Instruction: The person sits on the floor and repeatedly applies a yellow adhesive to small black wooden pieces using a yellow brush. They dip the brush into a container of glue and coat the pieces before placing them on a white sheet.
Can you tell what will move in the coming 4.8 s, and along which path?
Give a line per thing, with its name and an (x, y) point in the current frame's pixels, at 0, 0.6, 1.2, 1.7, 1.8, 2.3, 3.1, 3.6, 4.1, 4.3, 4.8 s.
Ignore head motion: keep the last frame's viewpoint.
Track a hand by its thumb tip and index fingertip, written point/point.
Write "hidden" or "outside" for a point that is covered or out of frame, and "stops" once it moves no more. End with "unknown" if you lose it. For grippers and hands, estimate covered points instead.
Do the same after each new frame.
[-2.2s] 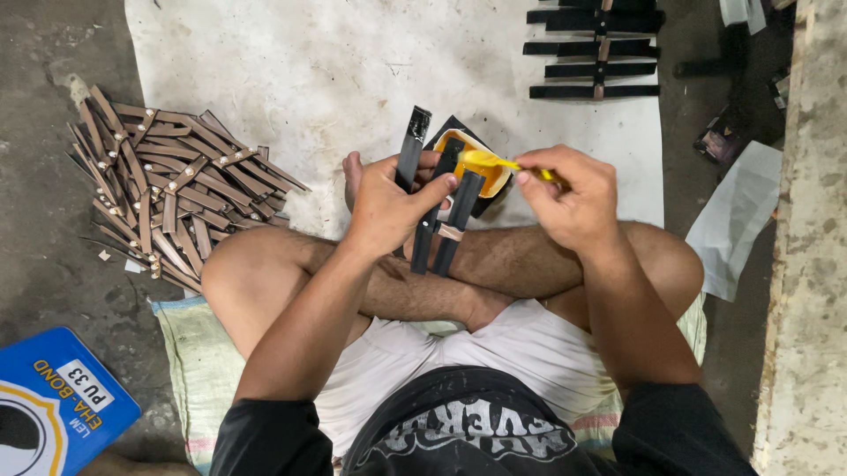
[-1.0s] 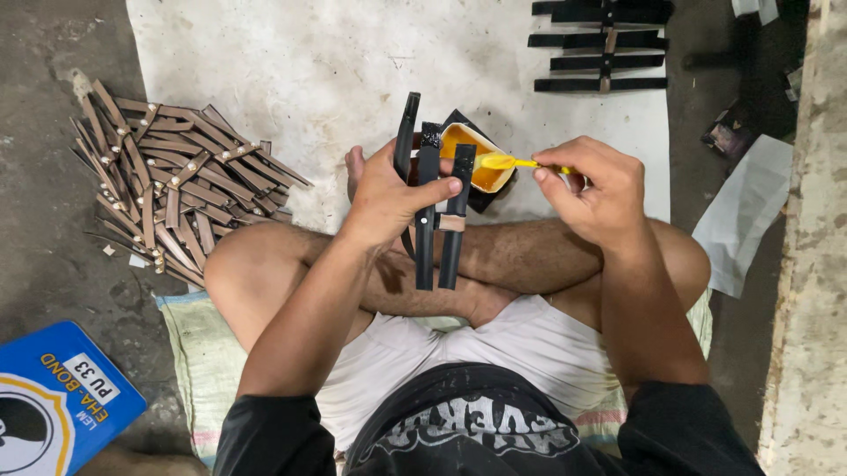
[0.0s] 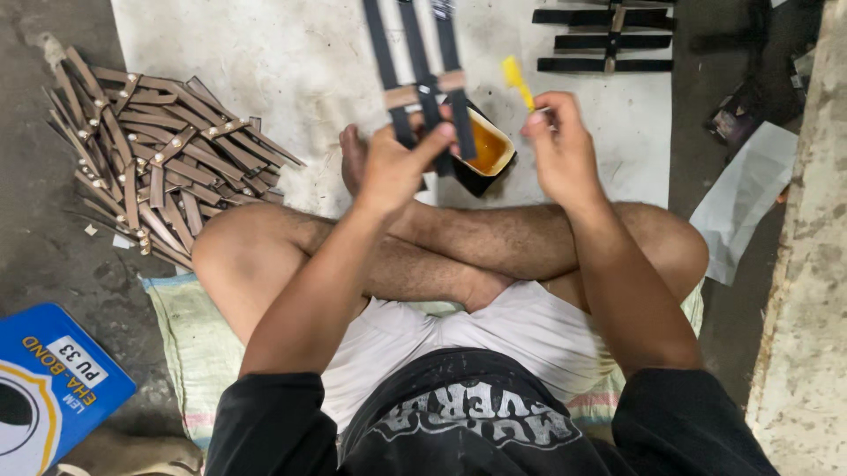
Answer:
yellow toothbrush: (527, 98) (520, 185) (485, 160) (495, 158) (487, 161) (491, 172) (460, 194) (656, 60) (619, 131) (632, 109) (559, 68)
black and tan three-strap piece: (423, 87) (351, 62) (389, 79) (402, 81) (406, 86) (382, 66) (503, 135) (601, 68) (620, 90) (615, 81) (615, 81)
left hand: (451, 130)/(454, 116) (393, 95)/(385, 84) (427, 116)/(421, 114) (430, 124)/(432, 106) (432, 128)/(433, 110) (416, 104)/(425, 81) (432, 179)/(436, 171) (342, 94)/(309, 47) (360, 103)/(332, 52) (215, 117)/(169, 74) (158, 143)/(125, 142)
right hand: (526, 124)/(527, 113) (523, 184)/(516, 173) (502, 164)/(495, 155) (512, 162)/(509, 152) (506, 164)/(502, 156) (508, 172)/(505, 164) (468, 184)/(475, 178) (604, 60)/(626, 59) (610, 89)/(609, 94) (596, 79)/(615, 92) (538, 88)/(554, 79)

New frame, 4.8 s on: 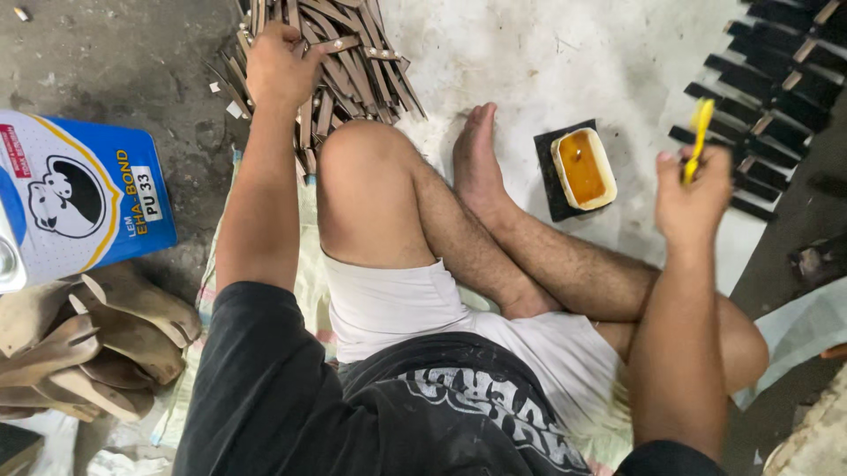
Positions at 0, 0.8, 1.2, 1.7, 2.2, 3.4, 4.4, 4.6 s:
yellow toothbrush: (696, 148) (690, 140) (694, 149) (706, 174) (621, 195) (649, 184) (660, 212) (662, 208)
black and tan three-strap piece: (324, 50) outside outside (651, 158) (557, 142) (554, 212) (552, 215) (561, 219)
left hand: (318, 49)/(292, 35) outside (544, 56)/(534, 39) (589, 199)/(590, 144) (560, 102)/(571, 91) (589, 175)/(596, 157) (574, 158)/(580, 155) (578, 162)/(590, 165)
right hand: (668, 157)/(686, 156) (654, 147)/(666, 155) (654, 150)/(658, 156) (665, 158)/(686, 159) (617, 194)/(627, 189) (656, 194)/(665, 183) (626, 217)/(631, 204) (608, 210)/(617, 209)

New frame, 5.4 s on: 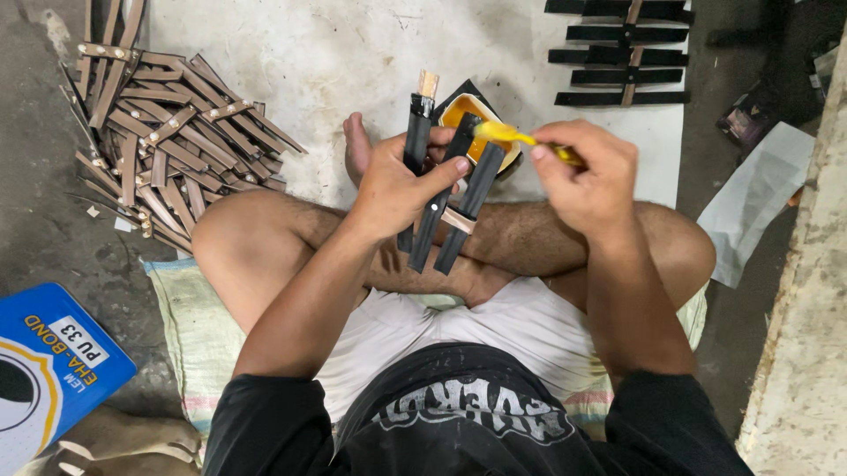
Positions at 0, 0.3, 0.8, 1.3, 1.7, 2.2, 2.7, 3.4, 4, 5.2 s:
yellow toothbrush: (529, 140) (554, 139) (532, 138) (519, 142) (512, 156) (542, 130) (499, 172) (496, 177) (481, 187) (691, 101)
black and tan three-strap piece: (437, 201) (447, 201) (433, 193) (431, 203) (446, 159) (428, 96) (405, 85) (404, 90) (395, 78) (630, 74)
left hand: (462, 166)/(457, 140) (470, 166)/(468, 150) (465, 171)/(441, 130) (464, 175)/(441, 128) (429, 122)/(438, 106) (457, 140)/(460, 114) (436, 127)/(439, 103) (431, 123)/(439, 103) (410, 107)/(432, 87) (314, 107)/(255, 35)
right hand: (539, 143)/(540, 130) (521, 150)/(527, 131) (538, 146)/(543, 133) (529, 151)/(534, 141) (484, 189)/(490, 179) (531, 152)/(544, 132) (516, 176)/(518, 165) (503, 182)/(506, 171) (488, 193)/(490, 182) (647, 59)/(668, 69)

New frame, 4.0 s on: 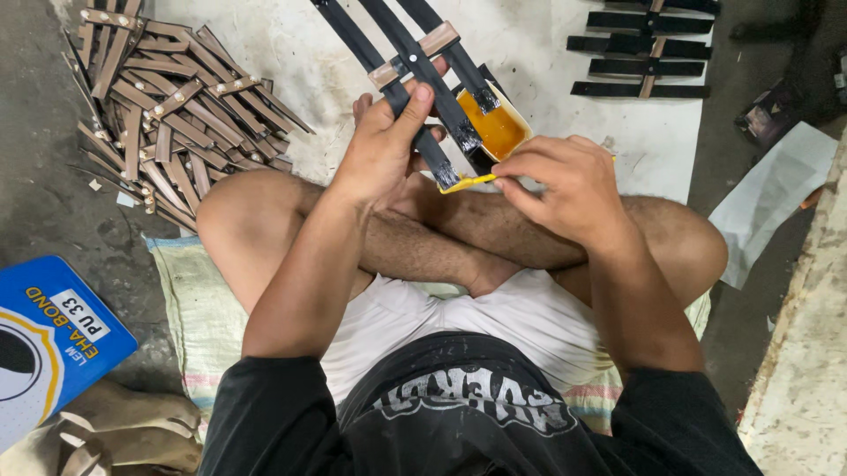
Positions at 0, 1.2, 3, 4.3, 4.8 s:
yellow toothbrush: (495, 176) (713, 96) (552, 84) (553, 108) (558, 166)
black and tan three-strap piece: (412, 58) (653, 64) (641, 98) stops
left hand: (426, 89)/(448, 69) (328, 84)/(269, 5) (495, 168)/(494, 153) (402, 51)/(425, 70) (417, 50)/(431, 42)
right hand: (501, 182)/(504, 170) (671, 49)/(692, 60) (516, 99)/(526, 92) (549, 114)/(555, 101) (552, 158)/(550, 154)

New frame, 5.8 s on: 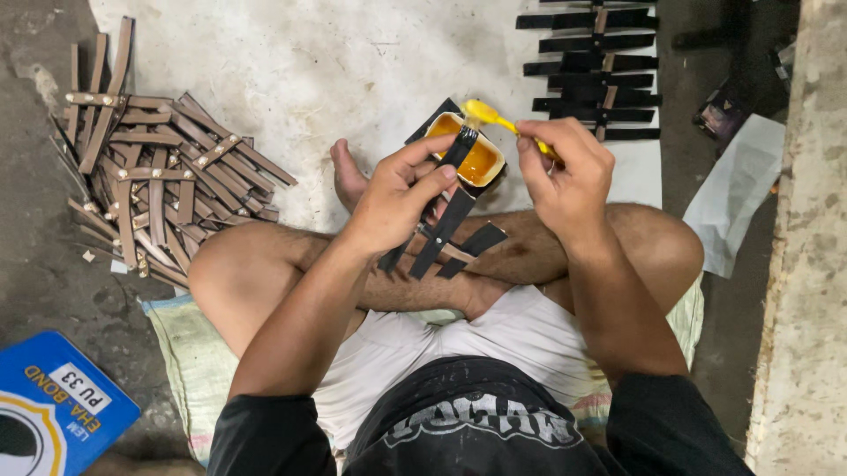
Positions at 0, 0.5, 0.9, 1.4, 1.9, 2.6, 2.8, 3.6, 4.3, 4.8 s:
yellow toothbrush: (516, 130) (542, 124) (507, 145) (540, 168) (517, 141) (525, 146) (528, 162) (513, 153) (517, 183) (539, 158)
black and tan three-strap piece: (441, 227) (440, 226) (438, 223) (452, 214) (435, 209) (448, 209) (442, 201) (425, 200) (442, 172) (466, 148)
left hand: (450, 171)/(459, 141) (450, 172)/(460, 147) (444, 162)/(450, 139) (436, 147)/(454, 141) (458, 179)/(455, 150) (464, 176)/(471, 157) (465, 185)/(462, 149) (456, 173)/(445, 131) (443, 140)/(429, 104) (476, 177)/(477, 159)
right hand: (526, 142)/(525, 128) (544, 136)/(543, 124) (527, 148)/(525, 138) (507, 181)/(512, 164) (529, 147)/(529, 135) (513, 151)/(512, 140) (498, 159)/(497, 152) (528, 154)/(529, 145) (492, 193)/(490, 175) (496, 180)/(512, 169)

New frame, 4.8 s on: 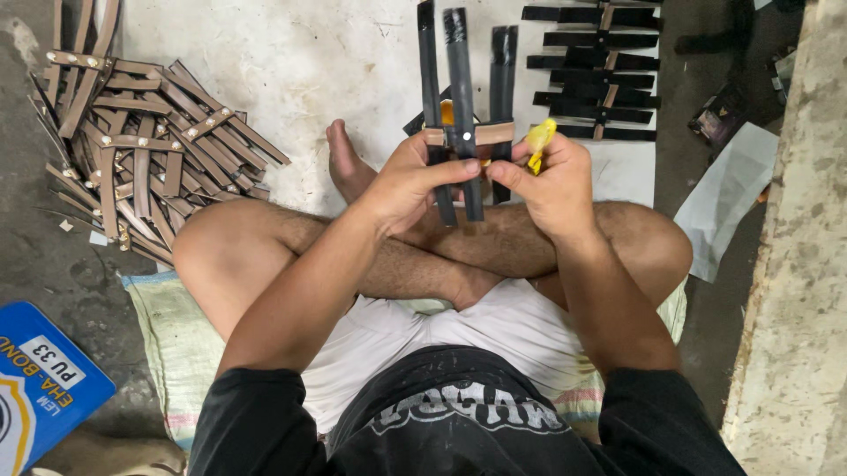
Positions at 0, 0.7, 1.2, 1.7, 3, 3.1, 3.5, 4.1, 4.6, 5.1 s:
yellow toothbrush: (539, 149) (499, 161) (492, 165) (497, 184) (489, 170) (486, 169) (551, 138) (616, 87) (584, 132) (659, 72)
black and tan three-strap piece: (466, 135) (414, 94) (417, 82) (412, 64) (420, 64) (419, 64) (420, 72) (569, 112) (591, 158) (584, 153)
left hand: (474, 164)/(476, 147) (421, 116)/(419, 99) (428, 117)/(414, 98) (407, 99)/(410, 87) (418, 112)/(421, 94) (416, 111)/(419, 95) (418, 121)/(417, 101) (446, 162)/(437, 117) (428, 129)/(410, 77) (164, 102)/(89, 76)
right hand: (494, 169)/(510, 159) (503, 165)/(507, 153) (504, 170)/(507, 157) (502, 183)/(502, 171) (496, 174)/(506, 161) (492, 175)/(502, 162) (523, 153)/(536, 139) (593, 107)/(592, 95) (589, 154)/(585, 136) (622, 111)/(628, 89)

